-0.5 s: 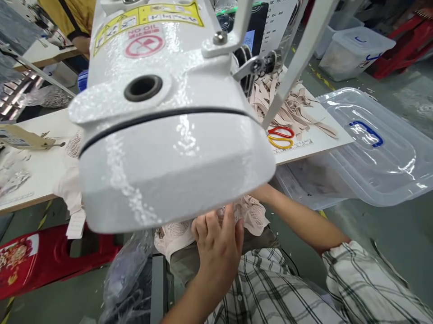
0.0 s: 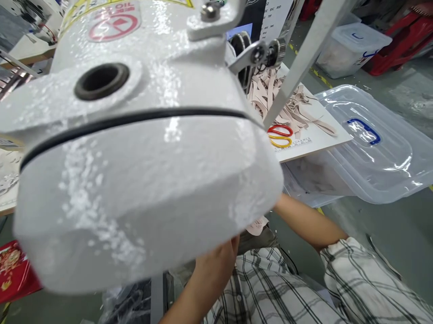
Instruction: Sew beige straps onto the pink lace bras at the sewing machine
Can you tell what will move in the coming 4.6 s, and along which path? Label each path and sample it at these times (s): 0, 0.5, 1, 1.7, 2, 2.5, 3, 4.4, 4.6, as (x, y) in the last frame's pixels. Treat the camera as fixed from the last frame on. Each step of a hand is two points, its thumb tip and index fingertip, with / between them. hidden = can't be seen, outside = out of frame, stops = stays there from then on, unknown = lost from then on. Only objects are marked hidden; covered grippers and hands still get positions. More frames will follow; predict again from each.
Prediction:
pink lace bra: (256, 226) (250, 214) (236, 214) (238, 215) (241, 219) (260, 276) (266, 283) (229, 248) (217, 254)
beige strap: hidden hidden hidden hidden hidden (239, 221) (244, 225) (267, 230) (268, 278)
left hand: (234, 221)/(229, 198) (231, 221)/(225, 201) (196, 210)/(194, 204) (202, 209)/(197, 198) (218, 204)/(203, 187) (247, 252)/(248, 233) (253, 263)/(254, 235) (222, 239)/(225, 234) (200, 236)/(208, 234)

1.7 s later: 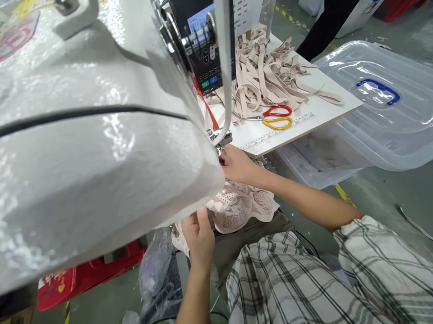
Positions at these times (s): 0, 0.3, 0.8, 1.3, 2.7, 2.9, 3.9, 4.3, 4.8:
pink lace bra: (238, 205) (241, 208) (264, 261) (271, 267) (232, 238) (221, 244) (240, 250) (235, 216) (237, 242)
beige strap: hidden hidden (239, 211) (244, 214) (264, 216) (270, 262) (280, 202) (262, 196) (234, 229)
left hand: (201, 204)/(196, 194) (215, 198)/(200, 183) (249, 240)/(252, 220) (255, 249)/(258, 222) (226, 229)/(229, 224) (204, 230)/(212, 227) (212, 252)/(213, 256) (194, 219)/(194, 213) (227, 234)/(229, 228)
right hand: (214, 165)/(211, 164) (217, 166)/(215, 164) (235, 190)/(244, 192) (238, 195)/(248, 196) (254, 249)/(249, 247) (263, 289)/(249, 297) (316, 140)/(336, 152) (257, 181)/(265, 179) (233, 234)/(235, 227)

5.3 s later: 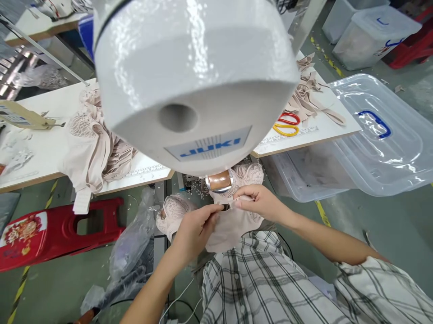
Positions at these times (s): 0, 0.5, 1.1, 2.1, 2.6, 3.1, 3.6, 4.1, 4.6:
pink lace bra: (230, 225) (238, 226) (236, 227) (235, 224) (233, 221) (235, 203) (228, 203) (234, 202) (245, 199)
beige strap: (233, 202) (223, 221) (229, 211) (230, 205) (232, 202) (225, 178) hidden hidden hidden
left hand: (215, 213)/(221, 212) (215, 217)/(221, 217) (218, 205)/(221, 206) (222, 209)/(227, 211) (222, 204)/(222, 213) (206, 192)/(218, 187) (204, 190)/(214, 182) (210, 190)/(218, 182) (212, 188)/(216, 176)
right hand: (231, 206)/(230, 210) (225, 224)/(225, 229) (225, 211)/(221, 215) (231, 208)/(231, 215) (230, 207)/(228, 211) (226, 177)/(242, 176) (225, 180)/(218, 177) (232, 182)/(227, 168) unknown

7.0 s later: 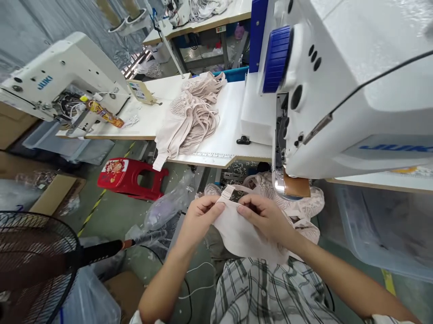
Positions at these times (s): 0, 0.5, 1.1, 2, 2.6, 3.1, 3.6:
pink lace bra: (249, 234) (262, 221) (279, 226) (293, 231) (289, 229) (286, 215) (286, 211)
beige strap: (231, 190) (254, 198) (263, 200) hidden hidden hidden hidden
red and yellow scissors: (411, 159) (411, 159) (411, 159) (396, 182) (296, 221) stops
left hand: (225, 204)/(230, 205) (240, 201)/(238, 201) (263, 202)/(266, 205) (275, 198)/(273, 210) (281, 202)/(280, 209) (278, 196)/(275, 205) (271, 192)/(271, 200)
right hand: (238, 206)/(239, 212) (253, 198)/(255, 197) (268, 204)/(261, 196) (393, 170)/(404, 175) (300, 228)/(297, 215) (301, 235)/(298, 219) (302, 227)/(296, 216)

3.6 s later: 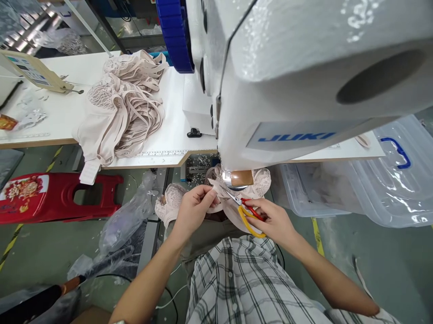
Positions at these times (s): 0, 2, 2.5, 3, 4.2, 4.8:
pink lace bra: (231, 206) hidden hidden (270, 193) (271, 184) (269, 196)
red and yellow scissors: (246, 211) hidden hidden (304, 135) stops
left hand: (216, 190)/(218, 197) (236, 181)/(238, 173) (233, 183)/(233, 172) (237, 182)/(237, 173) (251, 188)/(254, 184) (239, 190)/(241, 188)

